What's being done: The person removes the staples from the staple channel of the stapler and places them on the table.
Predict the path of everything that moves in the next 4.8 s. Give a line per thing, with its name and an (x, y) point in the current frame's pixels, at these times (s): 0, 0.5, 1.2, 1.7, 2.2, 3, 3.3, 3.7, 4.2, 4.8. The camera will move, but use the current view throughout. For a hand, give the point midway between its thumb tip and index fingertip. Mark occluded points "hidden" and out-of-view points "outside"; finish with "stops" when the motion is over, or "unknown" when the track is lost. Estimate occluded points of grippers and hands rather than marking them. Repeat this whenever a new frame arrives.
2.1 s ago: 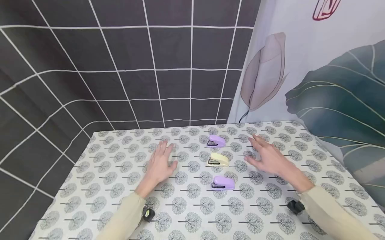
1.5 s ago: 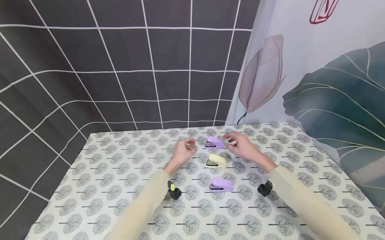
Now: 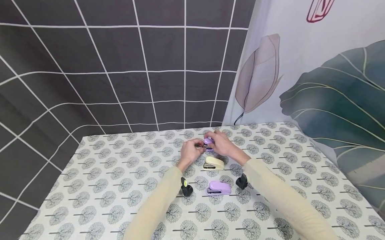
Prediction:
purple mini stapler: (209, 144) (209, 144) (215, 145) (217, 145) (219, 145) (220, 145) (220, 146) (212, 147) stops
right hand: (209, 143) (211, 141) (223, 139) (226, 139) (231, 141) (236, 138) (226, 137) (214, 145) (213, 148) (212, 147)

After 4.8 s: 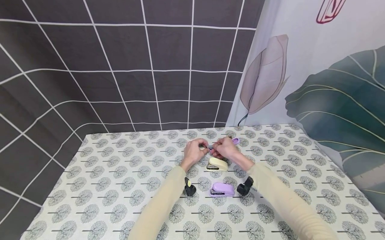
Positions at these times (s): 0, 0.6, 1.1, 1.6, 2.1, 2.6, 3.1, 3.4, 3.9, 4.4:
small strip of metal staples: hidden hidden hidden (212, 142) (215, 139) (221, 135) (230, 132) (236, 133) (242, 133) (243, 137)
right hand: (216, 148) (214, 147) (214, 146) (216, 143) (221, 140) (228, 136) (235, 133) (241, 133) (248, 133) (250, 139)

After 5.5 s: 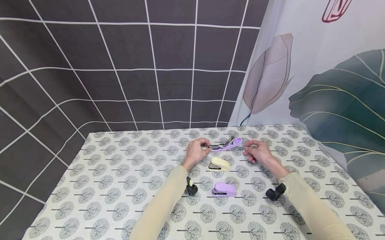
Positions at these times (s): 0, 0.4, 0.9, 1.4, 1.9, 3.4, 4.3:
left hand: (214, 148) (214, 148) (214, 148) (214, 149) (208, 159) (213, 168) (214, 169)
right hand: (249, 148) (248, 149) (248, 149) (250, 149) (236, 156) (219, 162) (230, 160)

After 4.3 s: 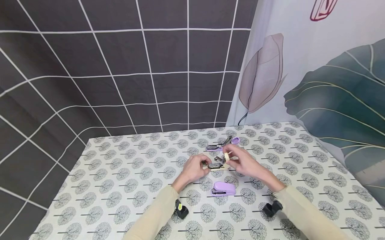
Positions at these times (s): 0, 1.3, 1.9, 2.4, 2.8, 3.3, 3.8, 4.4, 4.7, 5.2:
right hand: (228, 159) (241, 162) (241, 163) (245, 146) (227, 156) (220, 166) (219, 169) stops

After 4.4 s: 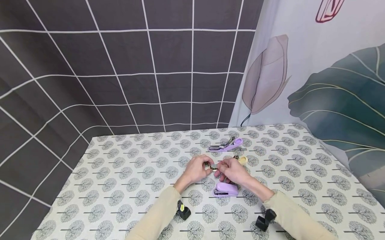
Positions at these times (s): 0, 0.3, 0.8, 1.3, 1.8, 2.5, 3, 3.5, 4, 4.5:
small strip of metal staples: hidden hidden hidden hidden (215, 163) (218, 161) (221, 159) (228, 156) (234, 153) (242, 151)
right hand: (221, 169) (221, 169) (219, 168) (218, 167) (219, 165) (223, 163) (228, 161) (234, 157) (240, 155) (248, 153)

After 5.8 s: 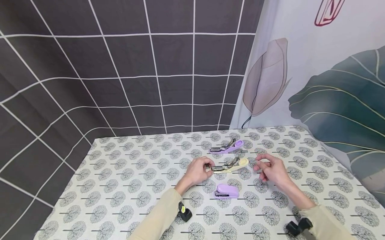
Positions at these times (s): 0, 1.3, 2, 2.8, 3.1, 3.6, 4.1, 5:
left hand: (216, 171) (216, 171) (217, 171) (211, 172) (217, 192) (221, 196) stops
right hand: (260, 162) (256, 170) (257, 171) (238, 183) (225, 192) (223, 192) (231, 190) (245, 189)

